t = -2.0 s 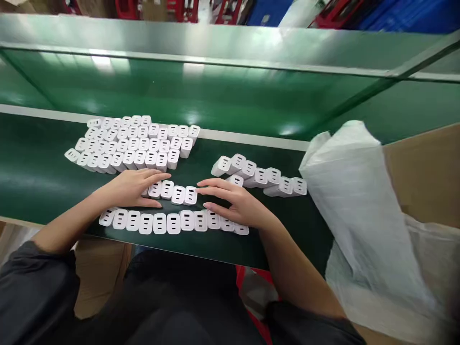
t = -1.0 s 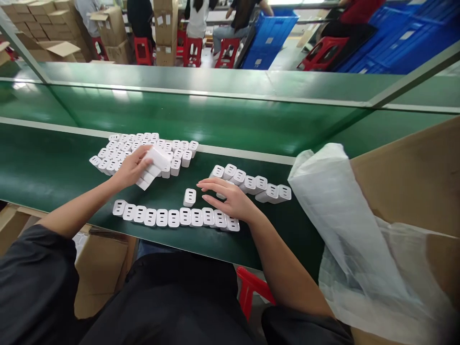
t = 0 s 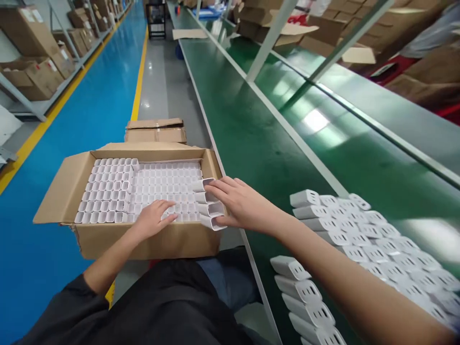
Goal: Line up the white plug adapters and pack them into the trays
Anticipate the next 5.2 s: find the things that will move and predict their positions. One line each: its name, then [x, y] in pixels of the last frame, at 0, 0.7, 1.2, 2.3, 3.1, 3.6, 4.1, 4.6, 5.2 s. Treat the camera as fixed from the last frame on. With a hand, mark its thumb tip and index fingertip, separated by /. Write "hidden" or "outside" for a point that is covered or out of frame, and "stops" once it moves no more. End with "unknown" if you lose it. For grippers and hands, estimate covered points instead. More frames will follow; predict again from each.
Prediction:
bunch of four white adapter shells: [210, 203] [140, 164] [150, 161] stops
white plug adapter shell: outside outside outside outside outside outside outside [349, 312] [329, 288]
bunch of three white adapter shells: [302, 290] [302, 290] [302, 290] [302, 290] [302, 290] [302, 290] [302, 290] [303, 283] [306, 254]
left hand: [179, 214]/[179, 206] [170, 223]/[165, 217] [159, 215]/[161, 214] [190, 221]/[200, 208] [192, 174]/[191, 166] [208, 175]/[203, 167] [315, 299]/[355, 288] [313, 326]/[336, 304] [323, 287]/[326, 264]
right hand: [212, 215]/[202, 192] [151, 162]/[143, 166] [173, 160]/[163, 160] [344, 273]/[326, 243] outside/[428, 330] outside outside [371, 332]/[359, 299] [352, 314]/[346, 281]

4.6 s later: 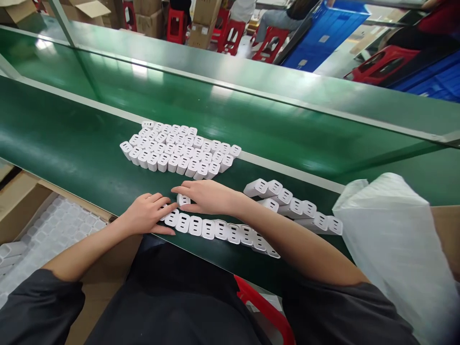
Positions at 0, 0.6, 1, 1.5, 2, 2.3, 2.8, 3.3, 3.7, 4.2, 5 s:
white plug adapter shell: [184, 199] [173, 198] [171, 200] [157, 178] [115, 180] [85, 209] [10, 281] outside hidden hidden hidden
bunch of three white adapter shells: [160, 215] [149, 197] [152, 199] [145, 194] [125, 208] [101, 231] [33, 275] outside stops
left hand: [174, 233]/[174, 206] [163, 207]/[159, 190] [169, 212]/[166, 189] [145, 179]/[153, 173] [101, 182]/[128, 185] [76, 217]/[95, 211] [79, 290]/[78, 281] [74, 290]/[78, 280] [32, 288]/[33, 282] [50, 245]/[48, 246] [222, 234]/[217, 212]
right hand: [182, 206]/[175, 193] [176, 206]/[166, 191] [177, 201]/[161, 175] [174, 190]/[158, 165] [125, 215]/[109, 189] [93, 237]/[77, 221] [43, 270]/[5, 293] outside [46, 220]/[40, 233] [190, 186]/[176, 181] [269, 234]/[248, 219]

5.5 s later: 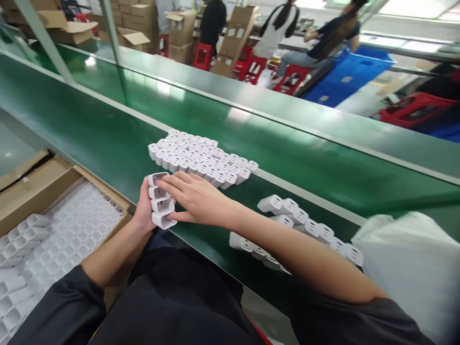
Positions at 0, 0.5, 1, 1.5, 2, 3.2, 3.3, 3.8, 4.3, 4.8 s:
bunch of four white adapter shells: [162, 200] [98, 216] [22, 260] [26, 257] stops
bunch of four white adapter shells: [259, 252] [259, 252] [259, 252] [259, 252] [259, 252] [177, 196] [161, 199] [76, 236] [33, 269] [30, 270]
left hand: [146, 176]/[168, 183] [80, 265]/[87, 257] [88, 268]/[89, 262] [38, 259]/[44, 256] [189, 220]/[189, 204] [164, 176]/[188, 187] [143, 182]/[164, 183] [77, 273]/[85, 269] [77, 267]/[85, 262] [76, 250]/[69, 247]
right hand: [166, 213]/[158, 184] [103, 222]/[75, 219] [17, 260]/[11, 274] [93, 199]/[83, 206] [261, 205]/[244, 192] [181, 215]/[176, 182] [161, 213]/[151, 185] [85, 237]/[51, 245] [31, 262]/[11, 283] [102, 205]/[84, 211]

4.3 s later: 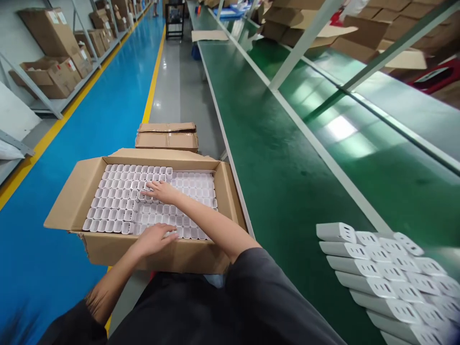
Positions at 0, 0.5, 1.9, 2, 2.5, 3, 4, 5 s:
white plug adapter shell: hidden hidden [349, 219] [349, 219] [341, 217] [343, 222] outside outside
white plug adapter shell: hidden hidden [354, 241] [354, 241] [354, 241] [358, 247] outside outside
white plug adapter shell: hidden hidden [367, 258] [367, 258] [367, 258] [373, 266] outside outside
white plug adapter shell: hidden hidden [385, 281] [385, 281] [385, 281] [393, 288] outside outside
white plug adapter shell: hidden hidden [440, 325] [440, 325] [440, 325] [435, 325] outside outside
white plug adapter shell: hidden hidden [449, 344] [449, 344] [449, 344] outside outside outside
left hand: [176, 232]/[176, 228] [175, 211]/[170, 201] [425, 206]/[405, 209] [434, 207]/[408, 211] [390, 243]/[375, 219] [395, 247]/[369, 229] outside outside
right hand: [156, 192]/[142, 192] [234, 216]/[215, 203] unknown

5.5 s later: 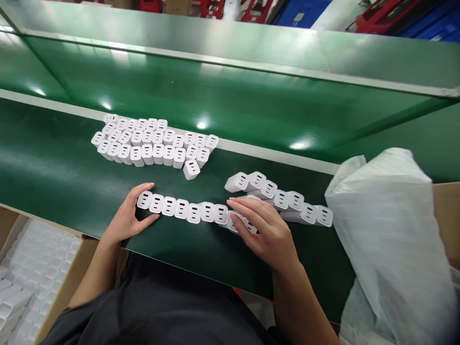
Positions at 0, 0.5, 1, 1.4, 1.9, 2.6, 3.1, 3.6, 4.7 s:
white plug adapter shell: [234, 221] [239, 222] [237, 222] [238, 222] [239, 222] [239, 222] [236, 224] [233, 226] [240, 213]
right hand: [235, 214]/[226, 202] [231, 226]/[231, 197] [221, 230]/[220, 200] [217, 230]/[213, 205] [243, 239]/[242, 202] [261, 232]/[248, 216] [229, 230]/[228, 208] [227, 231]/[224, 209] [233, 225]/[222, 207]

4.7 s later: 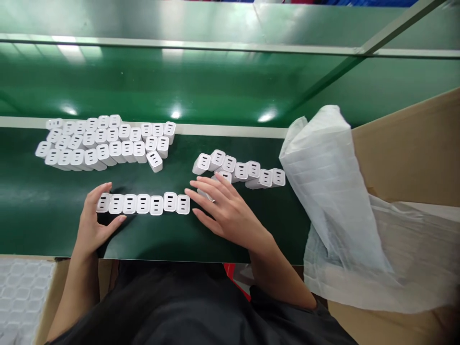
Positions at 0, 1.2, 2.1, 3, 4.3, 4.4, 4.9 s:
white plug adapter shell: [103, 202] [103, 204] [103, 205] [103, 208] [103, 208] [102, 205] [120, 209]
white plug adapter shell: [116, 203] [116, 203] [116, 203] [116, 203] [116, 203] [116, 203] [126, 181]
white plug adapter shell: [130, 203] [130, 203] [130, 203] [130, 203] [166, 183] [166, 182] [166, 179]
white plug adapter shell: [143, 203] [143, 203] [143, 203] [146, 204] [178, 183] stops
white plug adapter shell: [170, 201] [170, 207] [178, 213] [160, 212] [178, 214] stops
left hand: [124, 212]/[108, 184] [126, 213]/[109, 185] [125, 215]/[109, 187] [119, 216]/[102, 190] [108, 216]/[94, 187] [107, 213]/[91, 187] [126, 194]/[126, 163]
right hand: [198, 207]/[185, 193] [171, 218]/[172, 210] [175, 215]/[173, 207] [140, 216]/[131, 197] [159, 185]/[157, 176] [160, 185]/[158, 175] [166, 189]/[164, 172]

